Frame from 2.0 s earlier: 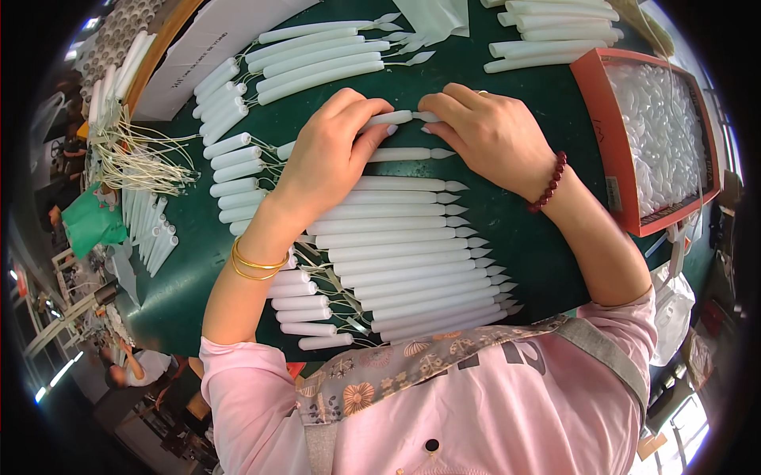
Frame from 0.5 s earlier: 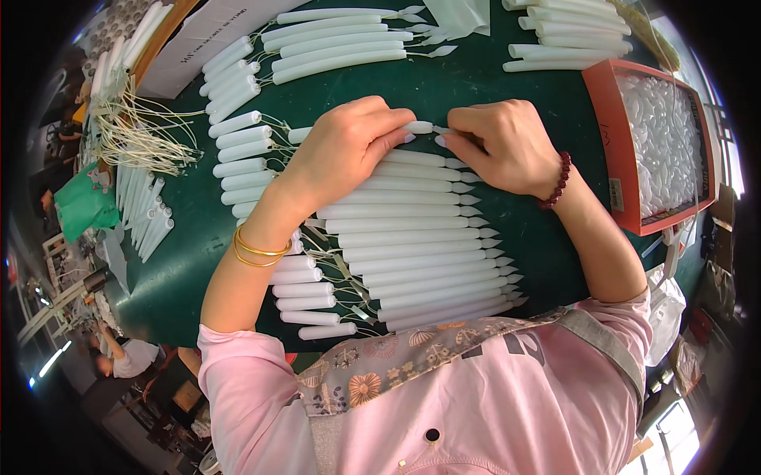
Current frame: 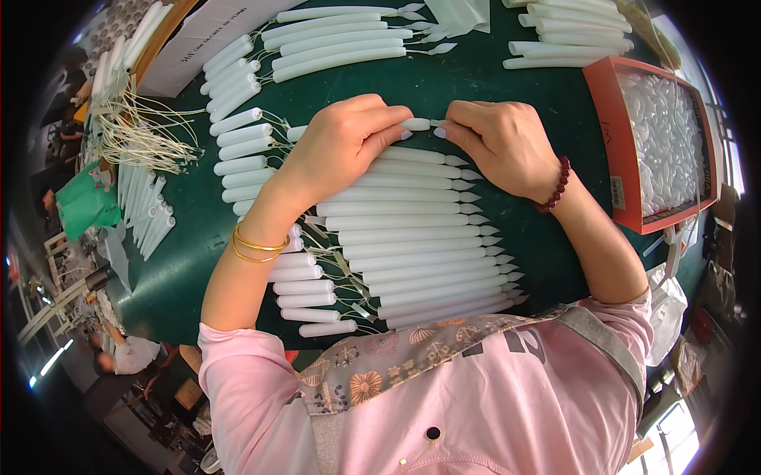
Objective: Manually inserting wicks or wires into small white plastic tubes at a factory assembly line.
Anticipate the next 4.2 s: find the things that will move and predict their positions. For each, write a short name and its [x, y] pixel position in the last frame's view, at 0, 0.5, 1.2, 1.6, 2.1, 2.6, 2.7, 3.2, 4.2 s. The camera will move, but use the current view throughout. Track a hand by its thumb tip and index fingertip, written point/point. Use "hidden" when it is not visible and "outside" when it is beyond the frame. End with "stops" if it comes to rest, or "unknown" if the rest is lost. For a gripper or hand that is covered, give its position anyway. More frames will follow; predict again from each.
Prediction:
white LED taper candle: [364, 126] [366, 126] [377, 139] stops
white LED taper candle: [339, 59] [339, 59] [339, 59] [353, 86] [360, 101] [368, 113] stops
left hand: [403, 134]/[405, 118] [403, 136]/[406, 122] [386, 91]/[380, 80] [391, 90]/[383, 76] [401, 109]/[400, 96] [411, 122]/[409, 111] [410, 121]/[408, 109] [409, 118]/[406, 110] [407, 114]/[404, 109]
right hand: [444, 129]/[461, 130] [442, 137]/[462, 128] [436, 111]/[448, 99] [454, 83]/[449, 62] [444, 109]/[455, 100] [451, 118]/[464, 111] [451, 116]/[465, 110] [451, 124]/[473, 122] [447, 115]/[464, 110]

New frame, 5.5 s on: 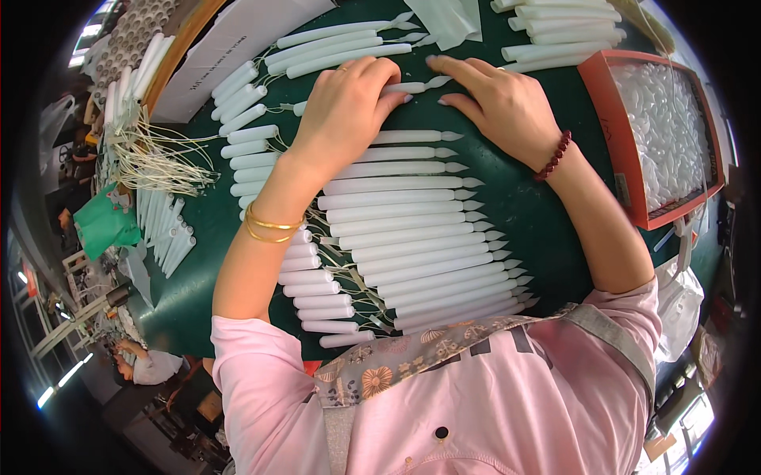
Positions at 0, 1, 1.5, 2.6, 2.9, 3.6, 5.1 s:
white LED taper candle: [363, 94] [352, 129] [365, 141] stops
white LED taper candle: [347, 56] [347, 56] [352, 58] [354, 117] [365, 127] stops
white LED taper candle: [325, 51] [325, 51] [325, 51] [325, 51] [323, 51] [342, 92] [353, 111]
white LED taper candle: [319, 42] [319, 42] [319, 42] [319, 42] [319, 42] [319, 42] [323, 68]
left hand: [406, 98]/[390, 86] [403, 127]/[403, 115] [373, 70]/[365, 54] [394, 118]/[392, 107] [367, 54]/[346, 43] [382, 94]/[378, 81] [376, 68]/[368, 60]
right hand: [449, 91]/[436, 58] [427, 122]/[442, 112] [427, 102]/[428, 76] [425, 122]/[444, 105] [422, 100]/[436, 87] [420, 100]/[422, 79] [419, 75]/[415, 53]

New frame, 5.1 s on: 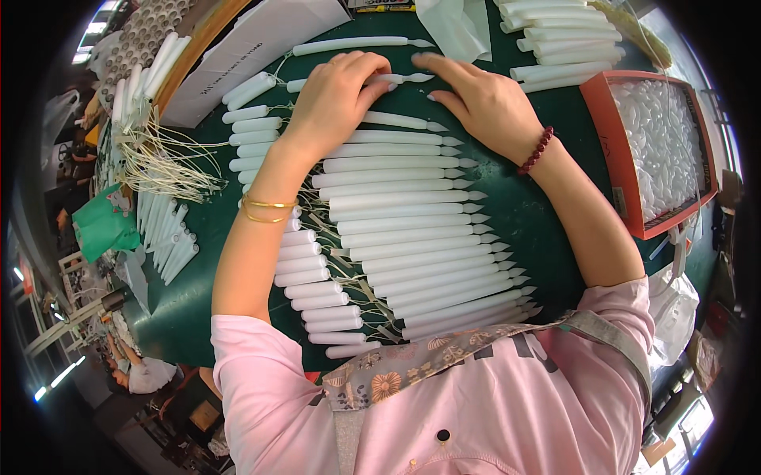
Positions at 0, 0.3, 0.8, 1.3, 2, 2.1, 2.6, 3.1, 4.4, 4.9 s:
white LED taper candle: [346, 81] [353, 93] [355, 98] [346, 109] [369, 124] [369, 124] [369, 124] [369, 124] hidden hidden
white LED taper candle: [351, 42] [351, 42] [351, 42] [351, 42] [359, 62] [363, 72] [364, 87] [364, 89] [356, 98] hidden
row of wired white candles: [409, 228] [409, 228] [409, 228] [409, 228] [409, 228] [409, 228] [409, 228] [409, 228] [409, 228] [386, 186]
left hand: [391, 83]/[382, 74] [397, 97]/[393, 85] [399, 101]/[399, 92] [399, 98]/[399, 87] [389, 66]/[383, 54] [396, 77]/[392, 65] [399, 93]/[400, 81] [403, 95]/[403, 85] [385, 93]/[387, 70] [372, 350]/[351, 308]
right hand: [432, 91]/[429, 69] [418, 104]/[427, 89] [418, 100]/[444, 103] [417, 104]/[432, 90] [432, 82]/[435, 62] [429, 84]/[434, 69] [437, 95]/[450, 89] [435, 96]/[455, 97] [441, 104]/[445, 78] [439, 346]/[400, 321]

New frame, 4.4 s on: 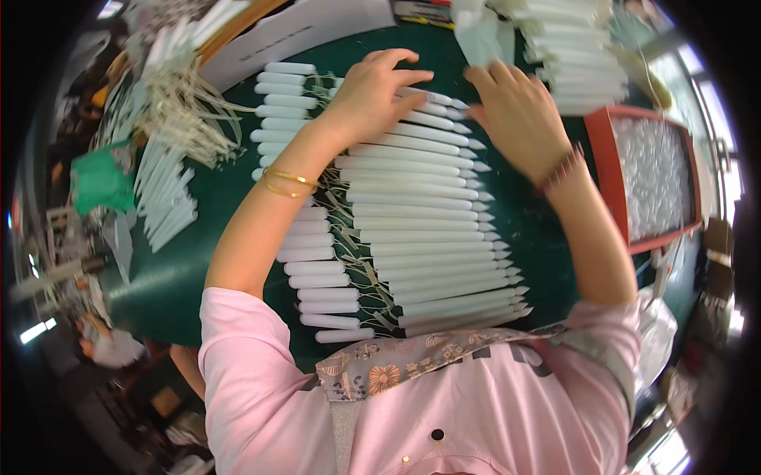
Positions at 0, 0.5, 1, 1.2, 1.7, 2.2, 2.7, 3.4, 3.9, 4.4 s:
bunch of wired white candles: [449, 291] [457, 289] [458, 235] [459, 237] [458, 222] [424, 211] [639, 128] [301, 285] [310, 279] [310, 281]
row of wired white candles: [419, 208] [402, 177] [390, 148] [373, 177] stops
left hand: [418, 93]/[423, 74] [360, 338]/[348, 291] [383, 305]/[364, 249] [460, 286]/[461, 225] [469, 247]/[492, 195] [435, 312]/[416, 275] [608, 461]/[732, 295] [251, 303]/[233, 276] [326, 299]/[330, 270] [321, 302]/[333, 283]
right hand: [465, 113]/[473, 91] [428, 340]/[394, 310] [439, 277]/[408, 222] [527, 179]/[520, 135] [562, 188]/[545, 172] [480, 291]/[495, 160] [443, 289]/[434, 238] [426, 299]/[374, 252] [439, 307]/[408, 273] [437, 276]/[422, 268]

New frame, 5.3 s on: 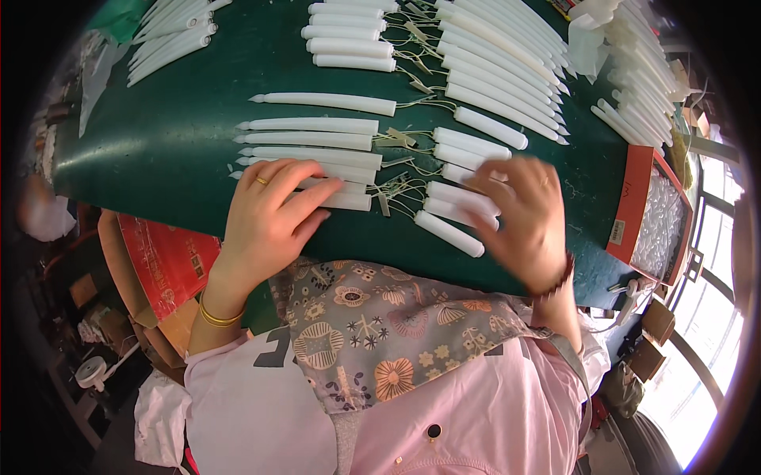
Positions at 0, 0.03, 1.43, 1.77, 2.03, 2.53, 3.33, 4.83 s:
bunch of wired white candles: [315, 154] [315, 154] [314, 158] [312, 158] [311, 149] [312, 142] [311, 142] [303, 145]
left hand: [317, 211]/[332, 191] [317, 209]/[331, 189] [317, 198]/[315, 184] [296, 231]/[297, 203] [296, 210]/[297, 179] [332, 201]/[348, 162] [323, 217]/[310, 167] [442, 139]/[461, 132]
right hand: [474, 193]/[475, 169] [463, 219]/[465, 192] [439, 243]/[446, 223] [446, 248]/[454, 228] [450, 239]/[456, 217] [455, 232]/[465, 207] [458, 226]/[474, 200] outside/[616, 5]

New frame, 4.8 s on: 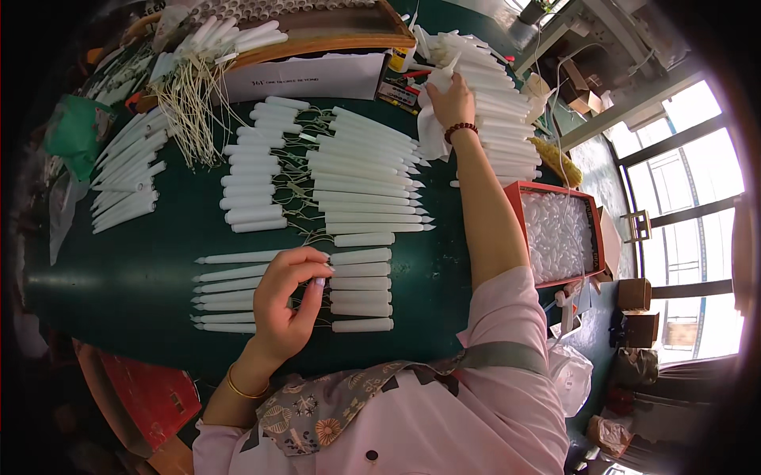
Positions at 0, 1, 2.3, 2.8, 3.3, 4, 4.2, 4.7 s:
glue bottle with yellow label: [440, 83] [415, 188] [445, 185] [444, 185] [375, 174] [359, 204] stops
left hand: [317, 279]/[325, 272] [390, 219]/[398, 184] [352, 244]/[345, 245] [356, 328]/[353, 326] [363, 358]/[367, 347] stops
right hand: [423, 83]/[449, 72] [411, 172]/[379, 189] [455, 169]/[420, 172] [451, 165]/[416, 168] [376, 166]/[361, 168] [355, 198]/[346, 192] stops

